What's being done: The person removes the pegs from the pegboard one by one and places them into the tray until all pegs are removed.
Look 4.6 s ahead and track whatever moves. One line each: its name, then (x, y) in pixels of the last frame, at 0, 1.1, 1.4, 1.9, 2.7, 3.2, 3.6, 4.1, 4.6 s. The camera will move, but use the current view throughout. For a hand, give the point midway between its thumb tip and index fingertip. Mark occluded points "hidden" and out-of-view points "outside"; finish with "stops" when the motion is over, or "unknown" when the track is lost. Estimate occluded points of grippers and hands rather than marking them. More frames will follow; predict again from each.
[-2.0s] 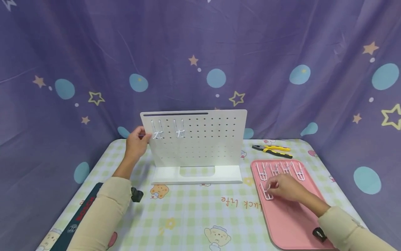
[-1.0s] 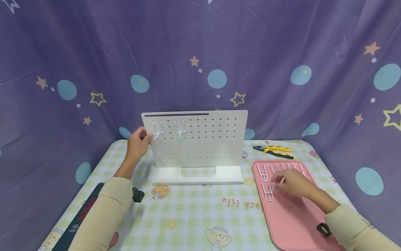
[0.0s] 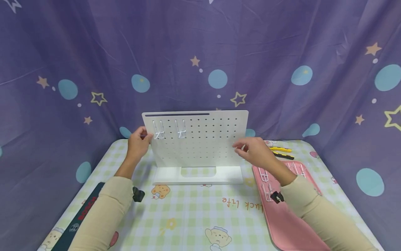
white wire peg hook: (181, 130) (181, 130) (180, 130) (180, 130) (179, 129) (201, 141) (223, 149) (255, 159) (281, 173)
right hand: (230, 149) (177, 133) (176, 133) (176, 132) (175, 133) (195, 143) (218, 151) (250, 161) (278, 174)

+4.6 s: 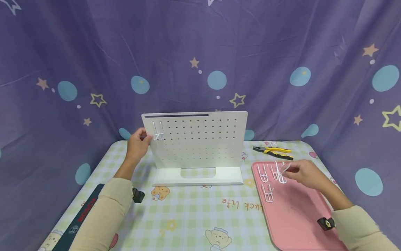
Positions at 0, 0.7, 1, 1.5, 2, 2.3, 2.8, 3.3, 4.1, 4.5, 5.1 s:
white wire peg hook: (281, 173) (281, 190) stops
right hand: (277, 174) (277, 190) (276, 192) (277, 192) (288, 170) (271, 157) (235, 143) (194, 140) (158, 137) (155, 135) (153, 135)

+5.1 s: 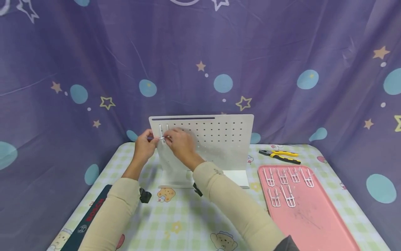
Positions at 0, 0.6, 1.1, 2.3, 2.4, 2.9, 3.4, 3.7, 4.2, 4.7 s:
white wire peg hook: (165, 135) (163, 134) (171, 141) (236, 152) (241, 153) (267, 166) (300, 173) (304, 189) (302, 195) (302, 194)
right hand: (160, 137) (158, 136) (165, 145) (231, 155) (236, 156) (264, 168) (296, 177) (301, 190) (298, 195) (300, 192)

